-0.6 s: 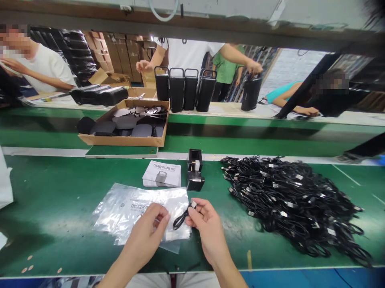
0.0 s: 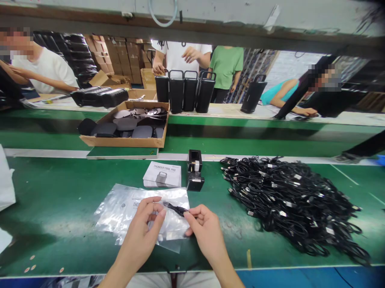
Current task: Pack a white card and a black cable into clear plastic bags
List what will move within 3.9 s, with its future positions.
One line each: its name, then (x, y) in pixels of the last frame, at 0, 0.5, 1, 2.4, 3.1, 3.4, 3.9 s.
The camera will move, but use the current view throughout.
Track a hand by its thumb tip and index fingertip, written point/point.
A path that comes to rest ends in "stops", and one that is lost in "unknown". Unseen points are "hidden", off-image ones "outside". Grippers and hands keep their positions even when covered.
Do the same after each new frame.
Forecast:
white printed card: (147, 211) (151, 218) (134, 219) (164, 215) (167, 208) (167, 206) (165, 204)
clear plastic bag: (159, 214) (156, 216) (134, 224) (165, 215) (167, 209) stops
coiled black cable: (177, 210) (160, 219) (122, 241) (160, 227) (163, 220) stops
left hand: (164, 211)/(165, 216) (155, 207)/(157, 213) (116, 206)/(151, 184) (148, 190)/(158, 201) (156, 193)/(162, 187) (162, 195)/(158, 207) (159, 193)/(159, 202)
right hand: (185, 212)/(188, 216) (164, 230)/(153, 239) (132, 222)/(131, 228) (186, 210)/(184, 177) (192, 200)/(179, 206) (200, 172)/(200, 179) (194, 188)/(194, 196)

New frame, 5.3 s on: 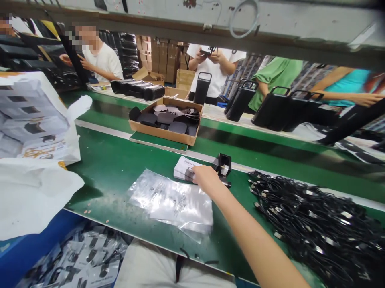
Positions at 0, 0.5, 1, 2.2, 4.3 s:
white printed card: (188, 168) (189, 194) (230, 224) (226, 222) (192, 194)
pile of black cables: (316, 226) (316, 226) (316, 226) (316, 226) (331, 222)
right hand: (197, 178)/(195, 175) (216, 203)/(200, 195) (238, 224)/(243, 212) (229, 226)/(230, 236) (281, 220)/(285, 219)

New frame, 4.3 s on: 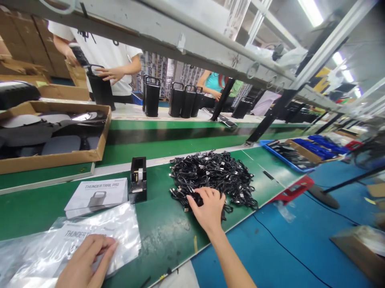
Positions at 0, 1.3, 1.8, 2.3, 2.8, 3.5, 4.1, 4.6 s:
white printed card: (84, 242) (81, 247) (75, 252) (72, 253) (33, 275) (85, 261) (87, 245) (92, 238)
clear plastic bag: (96, 244) (95, 246) (100, 246) (96, 248) (72, 259) (107, 250) (106, 241) (107, 237)
coiled black cable: hidden hidden hidden (122, 251) (39, 274) outside (79, 264) (87, 255)
pile of black cables: (212, 179) (201, 186) stops
left hand: (116, 247)/(114, 248) (114, 249)/(112, 253) (109, 243)/(108, 253) (103, 240)/(102, 253) (27, 237)/(40, 239) (54, 238)/(85, 234) (47, 235)/(79, 217) (79, 231)/(85, 234)
right hand: (191, 196)/(194, 192) (209, 196)/(215, 190) (160, 193)/(162, 190) (131, 252)/(123, 251) (44, 267)/(59, 262) (108, 228)/(108, 213) (121, 215)/(105, 233) (130, 183)/(133, 192)

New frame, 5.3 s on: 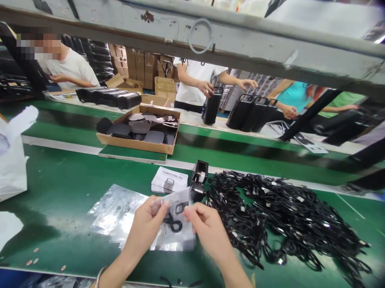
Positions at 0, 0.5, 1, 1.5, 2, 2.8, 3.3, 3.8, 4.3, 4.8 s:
white printed card: (170, 180) (170, 180) (168, 182) (163, 232) (194, 236) (191, 233) (188, 233) (185, 221) (176, 228) (156, 216)
clear plastic bag: hidden (153, 222) (153, 222) (153, 222) (160, 222) (160, 223) (157, 223) (155, 224) (164, 219) (172, 220)
right hand: (186, 205)/(184, 217) (164, 225)/(169, 228) (172, 186)/(175, 183) (184, 225)/(184, 226) (210, 235)/(211, 246) (205, 235)/(209, 246) (204, 235)/(205, 245) (197, 225)/(199, 236) (188, 234)/(185, 245) (197, 212)/(194, 210)

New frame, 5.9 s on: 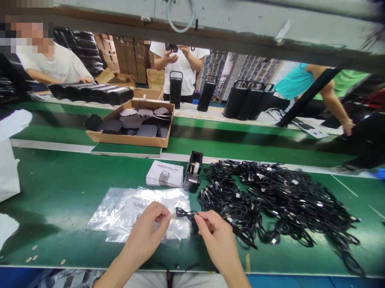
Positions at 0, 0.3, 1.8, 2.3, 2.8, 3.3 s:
white printed card: (147, 211) (148, 212) (137, 261) (155, 211) (162, 207) (159, 206)
clear plastic bag: (158, 214) (158, 214) (139, 254) (155, 218) (161, 211) (159, 210)
coiled black cable: (188, 216) (184, 223) hidden (150, 225) (160, 216) (160, 214)
left hand: (169, 215)/(170, 222) (167, 212)/(168, 219) (124, 287)/(159, 234) (146, 199)/(156, 196) (153, 197)/(157, 194) (153, 192)/(147, 205)

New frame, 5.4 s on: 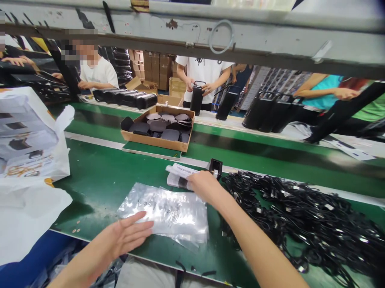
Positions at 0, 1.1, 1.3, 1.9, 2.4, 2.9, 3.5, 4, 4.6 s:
white printed card: (183, 174) (226, 226) (218, 227) (218, 225) (223, 230) (218, 223) (217, 224) (206, 250) (201, 227)
left hand: (119, 214)/(140, 213) (187, 211)/(184, 216) (184, 208)/(183, 218) (184, 209)/(184, 217) (186, 208)/(184, 218) (186, 207)/(186, 212) (183, 206)/(183, 217) (185, 213)/(185, 209) (187, 219)/(187, 226)
right hand: (193, 182)/(188, 186) (243, 230)/(237, 224) (232, 231)/(227, 229) (231, 231)/(228, 229) (240, 234)/(235, 233) (233, 227)/(228, 228) (232, 229)/(226, 230) (219, 248)/(214, 251) (219, 231)/(217, 239)

